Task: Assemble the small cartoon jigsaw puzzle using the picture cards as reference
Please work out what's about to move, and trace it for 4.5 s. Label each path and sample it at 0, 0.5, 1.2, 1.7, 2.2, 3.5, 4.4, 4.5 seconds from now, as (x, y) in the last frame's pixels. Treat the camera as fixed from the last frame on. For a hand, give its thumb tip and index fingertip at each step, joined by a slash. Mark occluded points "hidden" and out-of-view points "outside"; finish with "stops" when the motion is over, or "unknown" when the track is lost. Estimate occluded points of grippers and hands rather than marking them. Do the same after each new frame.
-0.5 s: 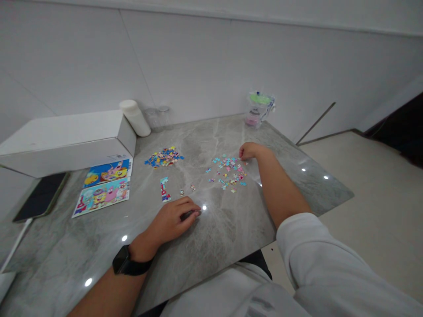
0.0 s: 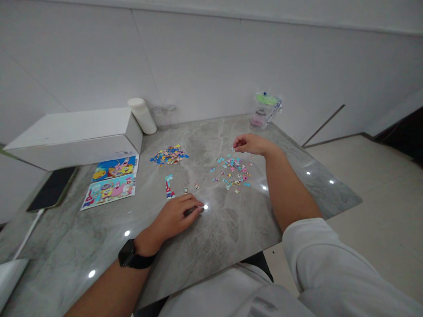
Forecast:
small light-blue and white puzzle piece: (235, 149) (190, 174) (184, 180) (183, 183) (199, 170) (212, 170) stops
left hand: (200, 209)/(204, 208) (182, 188)/(183, 188) (180, 185)/(178, 191) (183, 186)/(181, 191) (185, 189)/(187, 188) (185, 191)/(187, 189) (178, 188)/(169, 173) (178, 188)/(170, 174)
right hand: (234, 153)/(234, 150) (191, 177)/(193, 173) (184, 182)/(184, 176) (182, 181)/(184, 175) (199, 169)/(199, 169) (219, 167)/(218, 166) (231, 188)/(227, 188) (229, 189)/(225, 189)

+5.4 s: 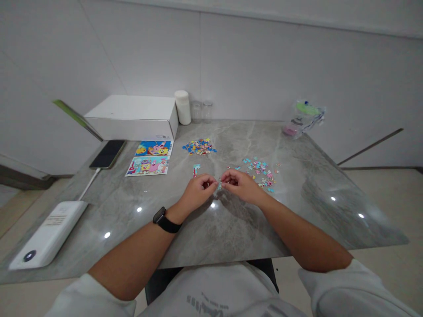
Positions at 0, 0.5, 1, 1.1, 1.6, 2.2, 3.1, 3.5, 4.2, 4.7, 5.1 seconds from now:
small turquoise puzzle piece: (220, 182) (219, 182) (213, 171) (213, 167) (202, 182) stops
left hand: (217, 184)/(215, 188) (216, 179)/(213, 186) (210, 168)/(209, 173) (196, 158)/(199, 160) (192, 183)/(196, 181) (197, 189)/(202, 187) stops
right hand: (221, 185)/(222, 183) (221, 185)/(219, 181) (215, 175)/(214, 173) (215, 171)/(214, 169) (205, 185)/(204, 184) (203, 185)/(203, 184) (212, 184)/(210, 182) (208, 183)/(207, 183) (207, 185)/(205, 187) (225, 167)/(218, 166) (247, 158)/(243, 157)

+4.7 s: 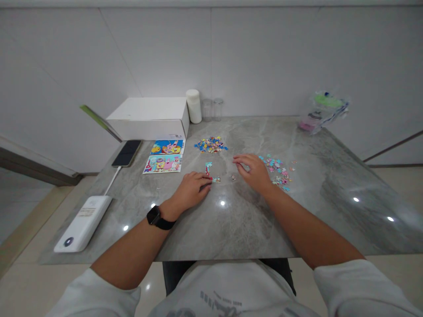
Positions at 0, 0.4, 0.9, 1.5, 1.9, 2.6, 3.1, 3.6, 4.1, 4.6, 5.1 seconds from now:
small yellow patterned puzzle piece: hidden hidden hidden (276, 183) (275, 183) (272, 168) (267, 164) (239, 160) (228, 172) stops
left hand: (210, 187)/(215, 183) (210, 188)/(215, 185) (209, 188)/(213, 185) (211, 186)/(212, 184) (212, 185)/(213, 184) (213, 186)/(214, 186) (213, 186)/(215, 186) (222, 166)/(223, 167) (223, 173)/(223, 174) (223, 174)/(223, 176) (214, 173)/(216, 171)
right hand: (237, 165)/(231, 164) (262, 155)/(256, 154) (276, 159)/(271, 159) (281, 175)/(276, 174) (277, 188)/(277, 185) (275, 170)/(268, 166) (266, 165)/(267, 162) (240, 163)/(242, 161) (230, 173)/(229, 171) (230, 177)/(228, 175) (230, 176)/(227, 175)

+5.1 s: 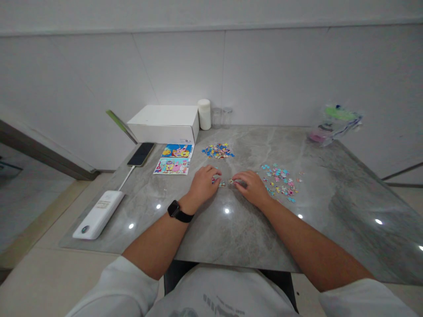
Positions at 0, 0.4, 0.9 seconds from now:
left hand: (219, 179)/(221, 176) (221, 185)/(223, 184) (222, 187)/(226, 188)

